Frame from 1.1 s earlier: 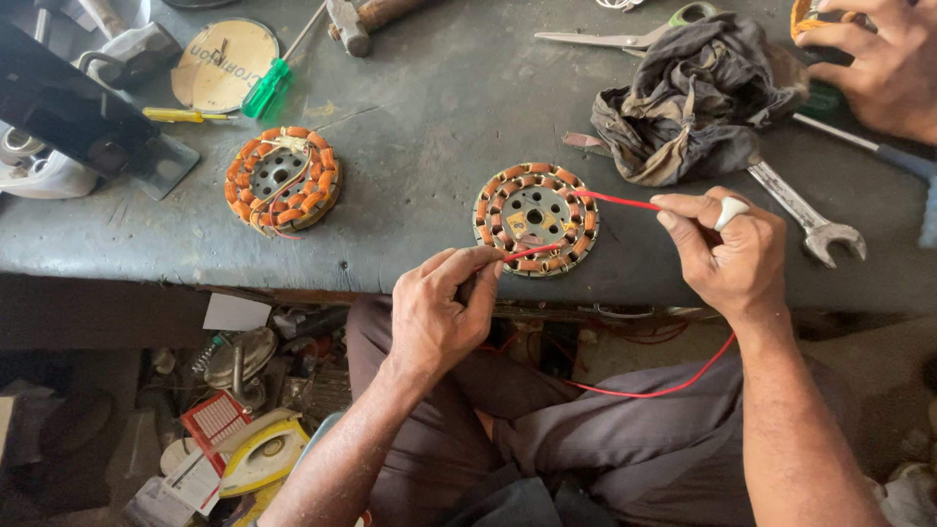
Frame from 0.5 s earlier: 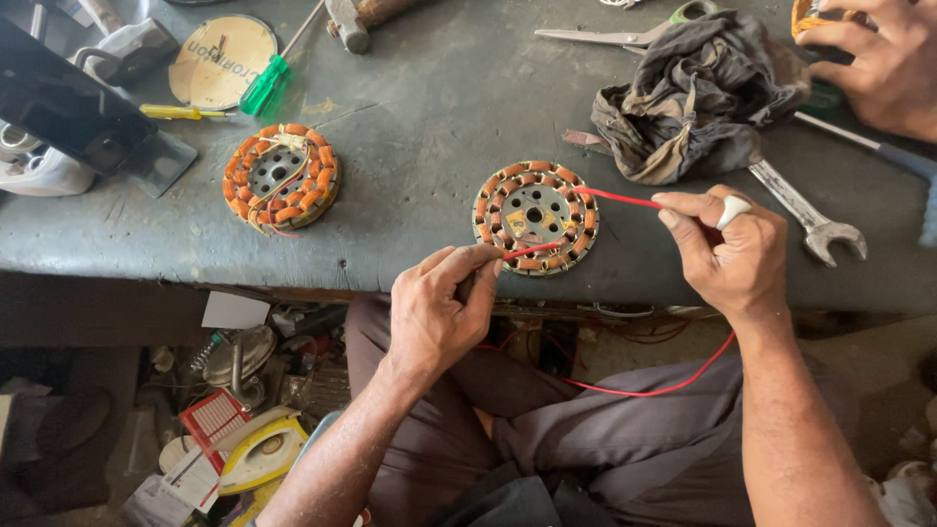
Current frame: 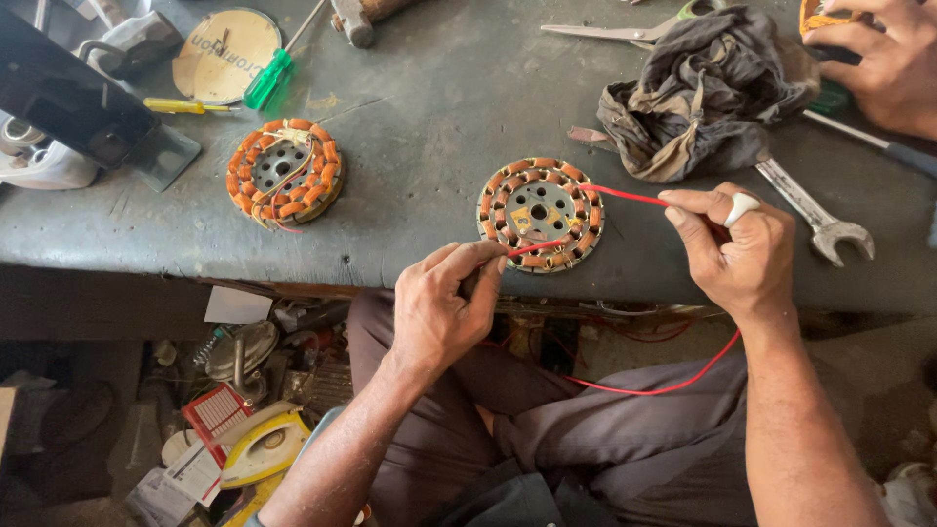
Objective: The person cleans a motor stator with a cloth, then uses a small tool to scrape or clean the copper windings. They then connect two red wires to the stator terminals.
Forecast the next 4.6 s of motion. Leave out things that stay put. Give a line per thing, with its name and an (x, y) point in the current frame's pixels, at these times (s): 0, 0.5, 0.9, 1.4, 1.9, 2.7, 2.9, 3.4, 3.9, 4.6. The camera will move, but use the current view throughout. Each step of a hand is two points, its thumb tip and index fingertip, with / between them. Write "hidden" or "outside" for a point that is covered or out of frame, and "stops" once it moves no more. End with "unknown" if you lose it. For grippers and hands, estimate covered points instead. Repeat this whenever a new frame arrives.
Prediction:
red test lead wire: (533, 247) (533, 246) (533, 246) (531, 245) (524, 227) (530, 246) (528, 245) (505, 253) (494, 252) (492, 256)
red test lead wire: (634, 198) (631, 198) (632, 197) (629, 196) (628, 196) (630, 195) (628, 195) (631, 237) (631, 251) (633, 252)
left hand: (497, 260)/(499, 248) (498, 259)/(498, 247) (498, 258)/(497, 246) (497, 257)/(497, 245) (491, 249)/(493, 235) (498, 258)/(498, 248) (497, 258)/(497, 248) (472, 264)/(472, 256) (460, 261)/(459, 259) (460, 265)/(454, 262)
right hand: (670, 205)/(669, 194) (671, 201)/(669, 192) (668, 203)/(666, 192) (666, 203)/(663, 193) (664, 202)/(662, 191) (666, 202)/(665, 191) (666, 201)/(666, 193) (675, 235)/(672, 226) (679, 241)/(676, 233) (681, 243)/(677, 233)

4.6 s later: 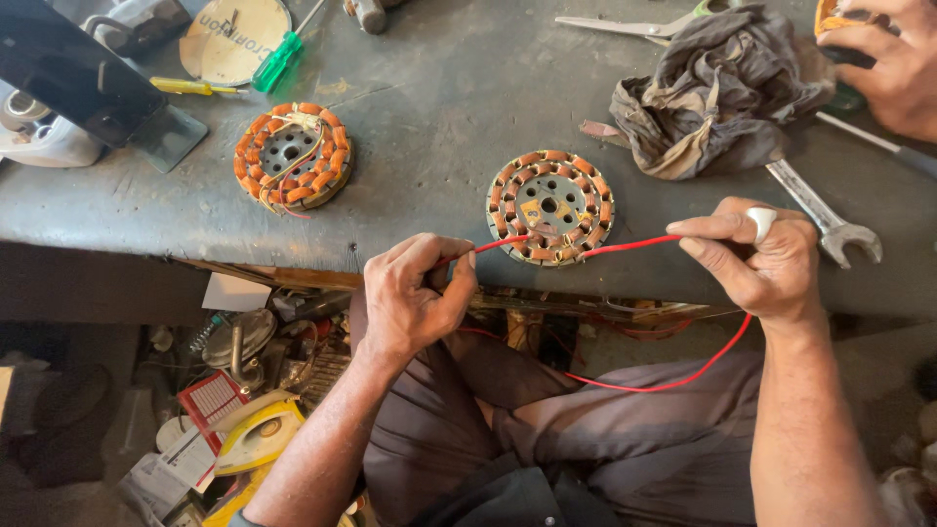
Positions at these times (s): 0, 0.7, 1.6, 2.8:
red test lead wire: (499, 243) (517, 308) (275, 409) hidden
red test lead wire: (637, 244) (552, 306) (292, 395) hidden
crumpled dark grey cloth: (712, 92) (712, 92) (712, 92) (648, 58)
left hand: (467, 251)/(462, 248) (531, 352)/(546, 322) (188, 370)/(197, 369) outside
right hand: (684, 237)/(680, 226) (581, 362)/(582, 344) (386, 425)/(382, 414) (644, 110)/(633, 71)

